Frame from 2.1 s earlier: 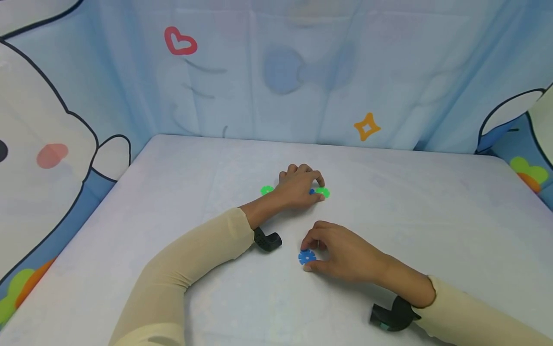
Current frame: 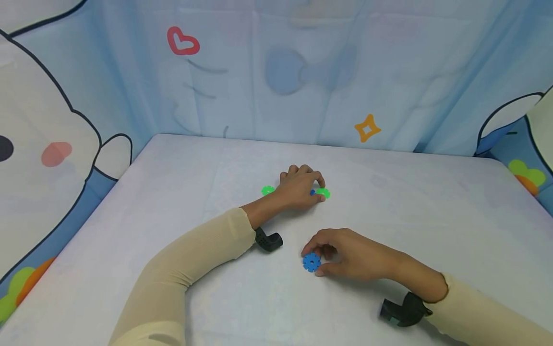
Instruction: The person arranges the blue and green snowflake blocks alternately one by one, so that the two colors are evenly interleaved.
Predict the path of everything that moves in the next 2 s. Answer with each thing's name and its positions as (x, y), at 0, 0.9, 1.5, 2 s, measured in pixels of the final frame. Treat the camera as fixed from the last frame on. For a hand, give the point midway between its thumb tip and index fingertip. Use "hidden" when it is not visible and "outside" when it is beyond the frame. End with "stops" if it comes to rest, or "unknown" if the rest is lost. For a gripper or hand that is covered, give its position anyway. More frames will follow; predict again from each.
blue snowflake block: (312, 261) (327, 227) (342, 192) (338, 192)
right hand: (324, 262) (340, 227) (354, 192) (350, 192)

